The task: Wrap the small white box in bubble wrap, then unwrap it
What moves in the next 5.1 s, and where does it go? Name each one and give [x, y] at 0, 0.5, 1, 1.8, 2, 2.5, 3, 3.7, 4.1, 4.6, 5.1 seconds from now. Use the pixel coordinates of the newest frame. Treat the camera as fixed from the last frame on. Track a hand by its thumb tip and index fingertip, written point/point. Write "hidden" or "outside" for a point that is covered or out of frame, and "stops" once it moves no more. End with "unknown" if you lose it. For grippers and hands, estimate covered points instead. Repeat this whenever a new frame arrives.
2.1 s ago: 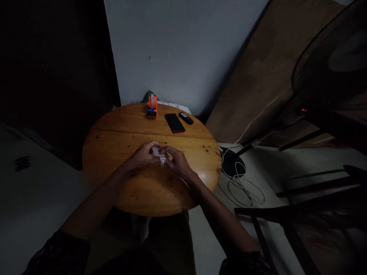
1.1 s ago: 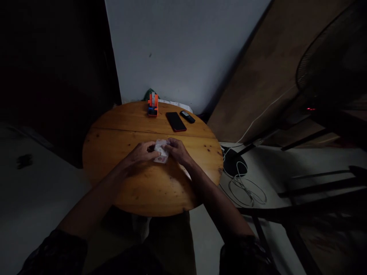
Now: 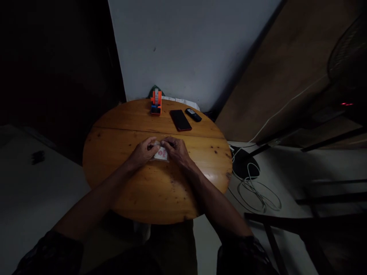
left hand: [159, 146]/[157, 139] [158, 146]/[158, 138] [156, 144]/[156, 141] [155, 143]/[159, 144] [155, 143]/[158, 143] [152, 146]/[157, 146] [152, 145]/[157, 145] [152, 146]/[158, 146] [149, 143]/[153, 140] [150, 143]/[150, 141] [152, 147]/[153, 141]
right hand: [162, 142]/[161, 147] [161, 142]/[158, 143] [159, 145]/[155, 145] [161, 148]/[156, 148] [161, 148]/[157, 149] [160, 149]/[157, 150] [161, 149]/[157, 149] [167, 149]/[157, 150] [175, 141]/[168, 140] [164, 149]/[162, 143] [160, 150]/[159, 146]

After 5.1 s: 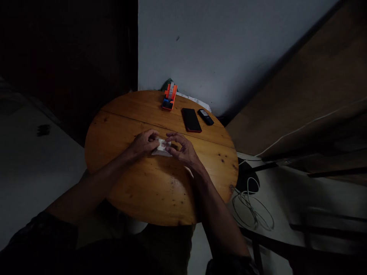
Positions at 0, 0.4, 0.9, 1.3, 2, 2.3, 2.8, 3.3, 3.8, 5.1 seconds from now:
small white box with red print: [163, 147] [164, 148] [167, 149] [166, 147] [170, 153] [161, 164] [160, 161] [163, 151] stops
sheet of bubble wrap: [162, 148] [164, 148] [168, 150] [168, 147] [174, 147] [167, 153] [166, 153] [170, 141] [167, 138] [164, 154]
left hand: [158, 142]/[160, 136] [159, 144]/[161, 136] [164, 154]/[168, 134] [166, 151]/[166, 131] [169, 162]/[174, 130] [169, 149]/[171, 142] [163, 146]/[167, 135] [164, 141]/[158, 127] [146, 133]/[147, 127] [146, 192]/[153, 193]
right hand: [165, 147]/[165, 143] [169, 141]/[168, 143] [181, 134]/[180, 136] [179, 136]/[181, 128] [184, 132]/[184, 135] [186, 131]/[184, 133] [166, 143]/[172, 139] [182, 136]/[183, 135] unknown

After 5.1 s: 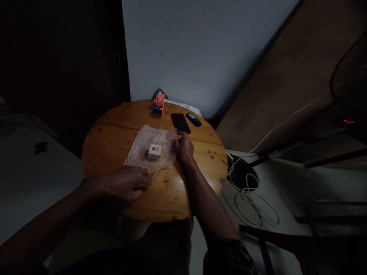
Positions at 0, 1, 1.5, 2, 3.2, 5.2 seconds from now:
small white box with red print: [155, 152] [155, 152] [155, 152] [155, 150] [191, 151] [191, 151]
sheet of bubble wrap: [152, 151] [157, 156] [156, 155] [153, 153] [153, 153] [147, 152]
left hand: [141, 190]/[148, 192] [154, 176]/[156, 143] [155, 176]/[154, 142] [155, 177]/[152, 142] [151, 170]/[149, 145] [149, 175]/[152, 156]
right hand: [178, 141]/[178, 134] [176, 142]/[177, 133] [179, 141]/[179, 133] [158, 159]/[153, 142] [150, 148]/[151, 143] unknown

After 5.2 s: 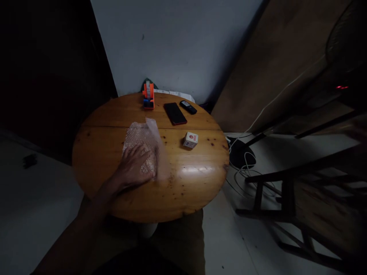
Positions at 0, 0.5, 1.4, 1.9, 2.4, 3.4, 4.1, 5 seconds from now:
small white box with red print: [191, 141] [191, 138] [154, 146] [150, 150] [151, 149] [151, 145] [152, 146] [152, 151]
sheet of bubble wrap: [143, 150] [140, 149] [148, 152] [149, 152] [149, 152] [151, 142] [151, 140] [154, 145]
left hand: [150, 173]/[150, 152] [154, 177]/[156, 151] [142, 164]/[147, 145] [139, 168]/[141, 142] [138, 168]/[141, 144] [138, 145]/[139, 146] [150, 145]/[145, 146] [149, 149]/[146, 150]

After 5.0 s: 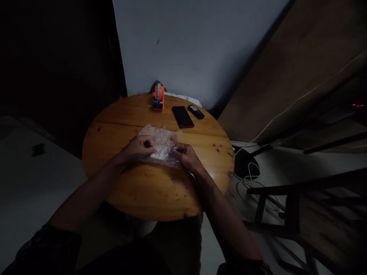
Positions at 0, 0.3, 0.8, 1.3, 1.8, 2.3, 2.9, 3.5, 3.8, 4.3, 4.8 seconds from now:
small white box with red print: [159, 152] [158, 152] [154, 153] [152, 153] [150, 152] [151, 151] [158, 153] stops
sheet of bubble wrap: [161, 146] [160, 146] [156, 144] [154, 145] [151, 144] [153, 143] [163, 143] [166, 147] [163, 147] [162, 148] [158, 145]
left hand: [155, 149]/[153, 150] [157, 150]/[156, 145] [157, 149]/[159, 145] [146, 146]/[153, 140] [136, 150]/[132, 148] [141, 149]/[140, 147] [154, 154]/[157, 154] [156, 157]/[157, 149] [159, 159]/[157, 152] [159, 159]/[163, 153] [159, 159]/[162, 155]
right hand: [170, 153]/[173, 154] [173, 153]/[175, 154] [161, 156]/[158, 156] [157, 159]/[154, 154] [154, 156]/[151, 150] [153, 157]/[150, 149] [161, 160]/[155, 139] [177, 156]/[186, 146] [172, 154]/[181, 143] [168, 152]/[173, 139] [160, 153]/[162, 140]

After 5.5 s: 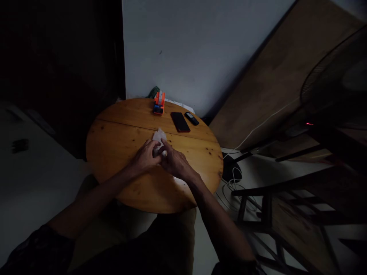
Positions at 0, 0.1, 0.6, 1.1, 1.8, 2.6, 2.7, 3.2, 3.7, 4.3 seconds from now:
small white box with red print: [159, 153] [159, 153] [159, 157] [160, 156] [158, 155] [158, 160] [158, 158] [162, 156] stops
sheet of bubble wrap: [159, 145] [160, 146] [159, 148] [159, 147] [161, 145] [158, 159] [159, 157] [162, 151] stops
left hand: [161, 155]/[161, 147] [161, 156]/[161, 147] [161, 156]/[165, 149] [161, 155]/[165, 151] [160, 155]/[161, 149] [155, 165]/[161, 152] [154, 164]/[160, 150] [163, 149]/[162, 144] stops
right hand: [163, 161]/[161, 139] [166, 159]/[165, 138] [171, 150]/[170, 137] [161, 141]/[165, 138] [162, 143]/[163, 142] [163, 163]/[159, 155] [164, 161]/[159, 154] [164, 148]/[164, 148] [163, 136]/[164, 139] [163, 144]/[161, 133]

